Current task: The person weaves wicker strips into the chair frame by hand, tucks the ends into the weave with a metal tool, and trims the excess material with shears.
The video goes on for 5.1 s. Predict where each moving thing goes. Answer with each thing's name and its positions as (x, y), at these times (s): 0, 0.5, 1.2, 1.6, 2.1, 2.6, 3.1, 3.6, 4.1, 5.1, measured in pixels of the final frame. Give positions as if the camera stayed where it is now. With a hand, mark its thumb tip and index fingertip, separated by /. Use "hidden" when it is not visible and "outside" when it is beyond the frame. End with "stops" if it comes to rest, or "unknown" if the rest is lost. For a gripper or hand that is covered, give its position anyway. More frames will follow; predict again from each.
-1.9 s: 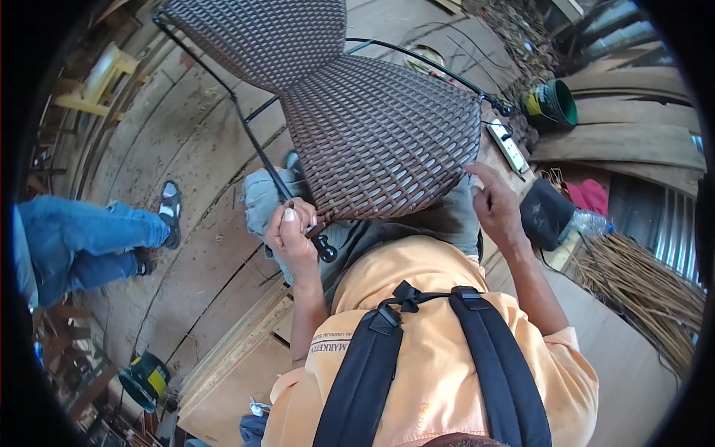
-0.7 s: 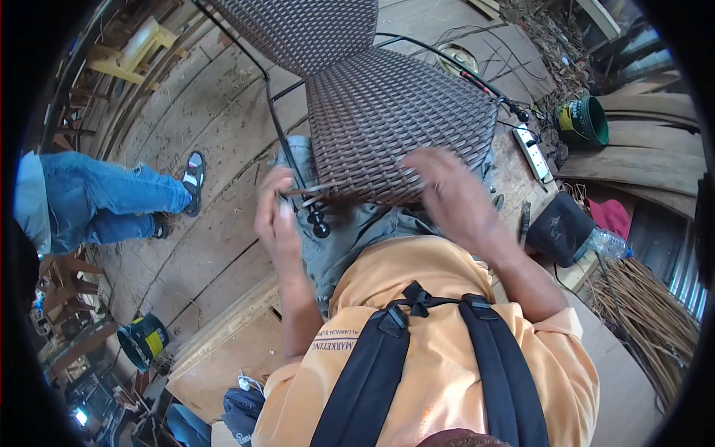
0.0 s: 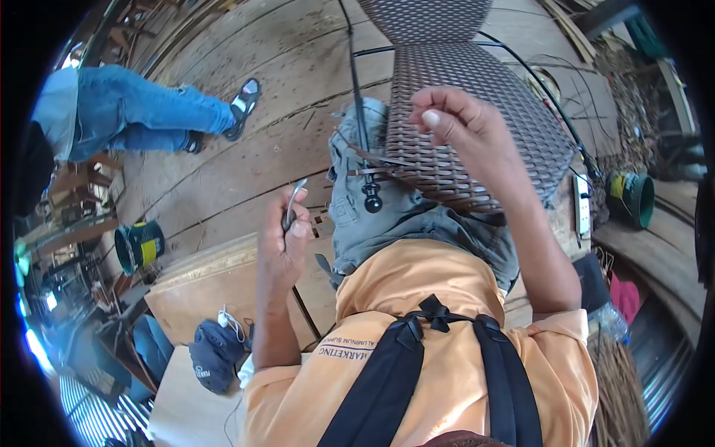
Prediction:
brown wicker chair with black metal frame: (452, 84) (452, 84) (452, 84) (452, 84) (452, 84) (452, 84) (452, 84) (455, 99) (457, 105) (453, 108)
pointed metal weaving tool: (292, 208) (330, 173) (373, 155) (379, 157) (377, 160) (380, 162) (379, 161) (379, 162) (376, 163) (378, 149)
brown wicker strip: (366, 154) (372, 161) (420, 126) (425, 124) (425, 122) (424, 121) (418, 131) (414, 171) (415, 173) (399, 176)
left hand: (305, 216)/(302, 196) (316, 188)/(306, 177) (365, 151)/(343, 144) (368, 149)/(344, 139) (372, 147)/(352, 136) (364, 154)/(342, 149) (371, 154)/(347, 149) (370, 159)/(350, 155) (366, 165)/(346, 161) (370, 160)/(364, 159)
right hand: (425, 117)/(411, 106) (369, 150)/(365, 147) (421, 124)/(413, 131) (424, 125)/(414, 131) (420, 125)/(412, 131) (417, 125)/(410, 132) (413, 135)/(414, 144) (407, 153)/(419, 164) (410, 157)/(419, 165) (403, 175)/(410, 173)

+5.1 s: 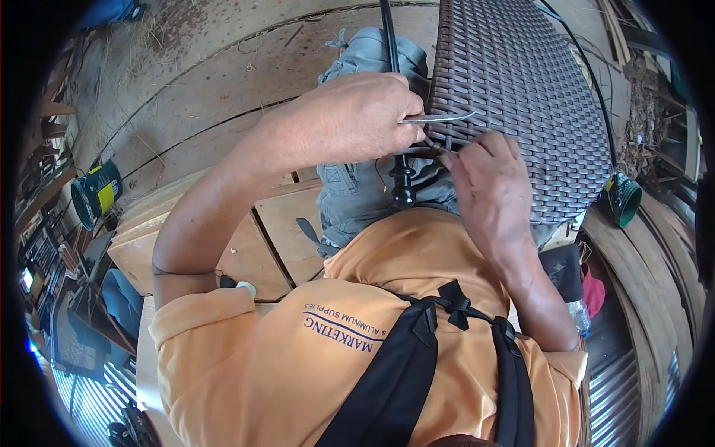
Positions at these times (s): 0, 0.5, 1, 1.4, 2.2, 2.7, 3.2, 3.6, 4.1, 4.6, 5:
brown wicker chair with black metal frame: (503, 73) (506, 59) (508, 70) (512, 66) (514, 71) (515, 70) (522, 71) (531, 69) (538, 78) (538, 78) (507, 63)
pointed metal weaving tool: (425, 118) (461, 130) (422, 105) (389, 88) (407, 84) (364, 88) (356, 89) (375, 111) (357, 113) (329, 124) (402, 186)
brown wicker strip: (433, 151) (417, 137) (401, 125) (423, 129) (443, 129) (435, 126) (432, 132) (440, 137) (419, 126) (454, 146) (454, 146)
left hand: (412, 134)/(397, 125) (424, 139)/(414, 130) (353, 98)/(350, 104) (415, 118)/(421, 133) (429, 114)/(398, 139) (407, 99)/(385, 136) (390, 95)/(378, 131) (417, 121)/(405, 121) (399, 111)/(399, 115) (372, 122)/(375, 113) (430, 194)/(399, 151)
right hand: (451, 164)/(462, 165) (452, 161)/(466, 149) (529, 162)/(534, 152) (499, 199)/(509, 185) (479, 214)/(497, 182) (486, 215)/(505, 156) (479, 191)/(461, 147) (478, 174)/(486, 142) (421, 139)/(413, 123) (604, 94)/(598, 75) (620, 165)/(611, 162)

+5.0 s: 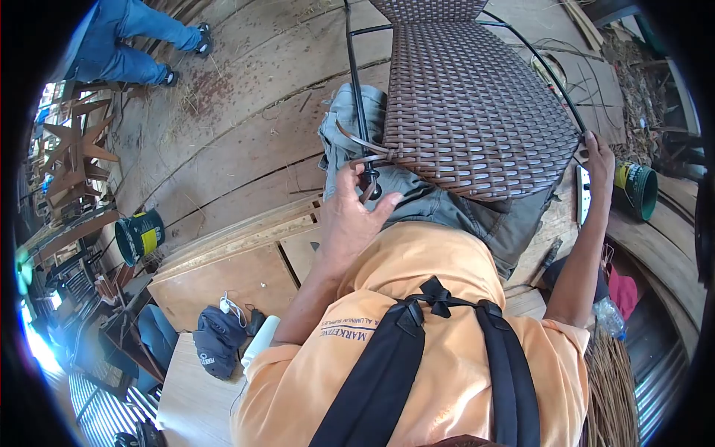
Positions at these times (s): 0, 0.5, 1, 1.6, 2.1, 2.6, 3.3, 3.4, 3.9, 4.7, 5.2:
brown wicker chair with black metal frame: (458, 84) (458, 76) (506, 79) outside hidden hidden hidden hidden hidden hidden hidden
left hand: (391, 194)/(360, 165) (377, 186)/(374, 167) (409, 197)/(412, 184) unknown
right hand: (589, 131)/(585, 136) (589, 133)/(589, 150) (657, 131)/(649, 129) unknown

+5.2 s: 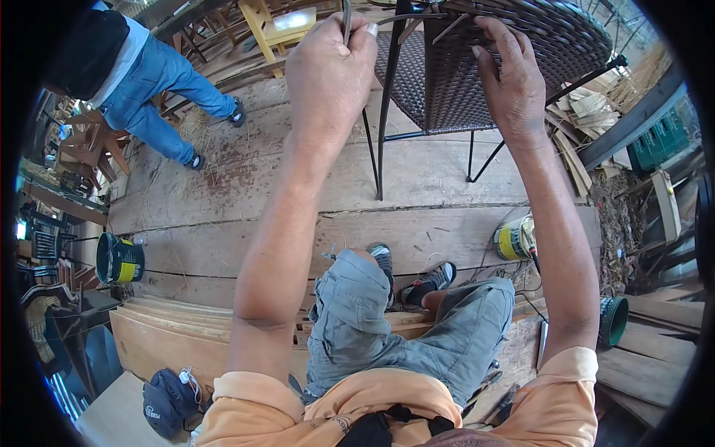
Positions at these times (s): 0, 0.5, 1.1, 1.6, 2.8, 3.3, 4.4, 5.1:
brown wicker chair with black metal frame: (467, 76) (464, 72) (466, 72) (465, 70) (473, 68) (476, 68) (482, 81) (501, 63)
pointed metal weaving tool: (346, 22) (378, 13) (391, 28) (403, 29) (411, 29) (413, 28) hidden hidden
brown wicker strip: (400, 17) (421, 12) (442, 23) (442, 23) (442, 23) (442, 23) hidden hidden
left hand: (369, 29)/(363, 29) (394, 17)/(386, 14) (401, 38)/(392, 39) (392, 51)/(386, 57) (409, 47)/(399, 56) (411, 49)/(400, 56) outside/(412, 3) (493, 56)/(487, 69)
right hand: (480, 48)/(479, 17) (480, 31)/(487, 19) (485, 40)/(492, 36) (491, 41)/(499, 41) (495, 42)/(505, 43) (498, 45)/(503, 45) (519, 371)/(515, 374) (482, 380)/(494, 377)

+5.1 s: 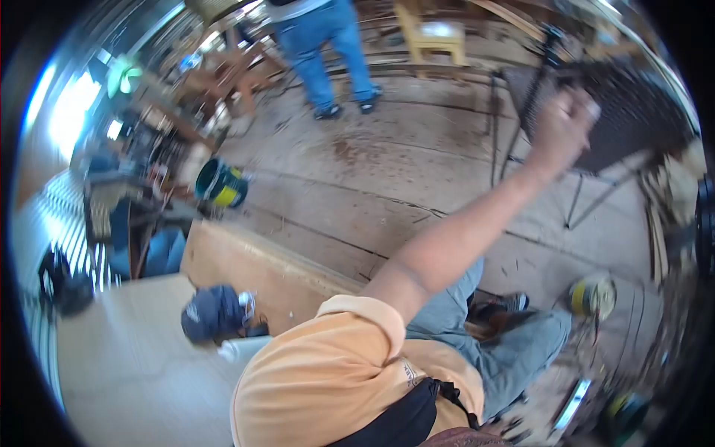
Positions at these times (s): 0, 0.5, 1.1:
pointed metal weaving tool: hidden (571, 92) (569, 124)
right hand: (507, 406)/(518, 410) (559, 370)/(587, 366) (589, 147)/(586, 145)

